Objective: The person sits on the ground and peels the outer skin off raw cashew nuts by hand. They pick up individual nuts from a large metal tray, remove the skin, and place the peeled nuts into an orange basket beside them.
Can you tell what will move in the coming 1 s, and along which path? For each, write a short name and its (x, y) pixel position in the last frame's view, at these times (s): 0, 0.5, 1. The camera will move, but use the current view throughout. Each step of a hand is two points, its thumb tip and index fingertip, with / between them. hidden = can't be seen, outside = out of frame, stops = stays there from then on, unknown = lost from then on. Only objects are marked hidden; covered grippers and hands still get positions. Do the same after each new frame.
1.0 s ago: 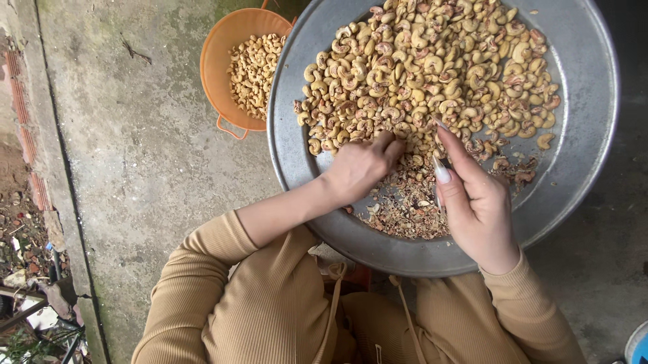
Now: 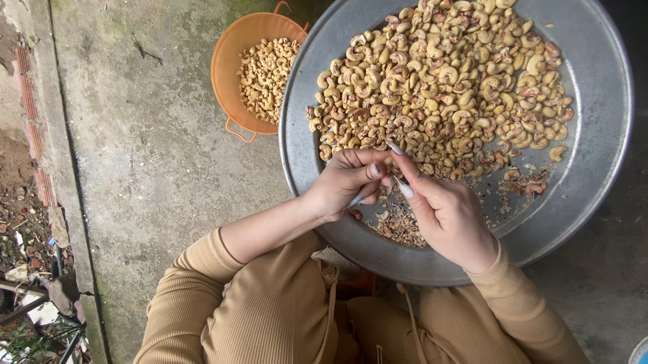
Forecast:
left hand: (383, 164)/(397, 153) (393, 178)/(400, 163) (393, 181)/(403, 163)

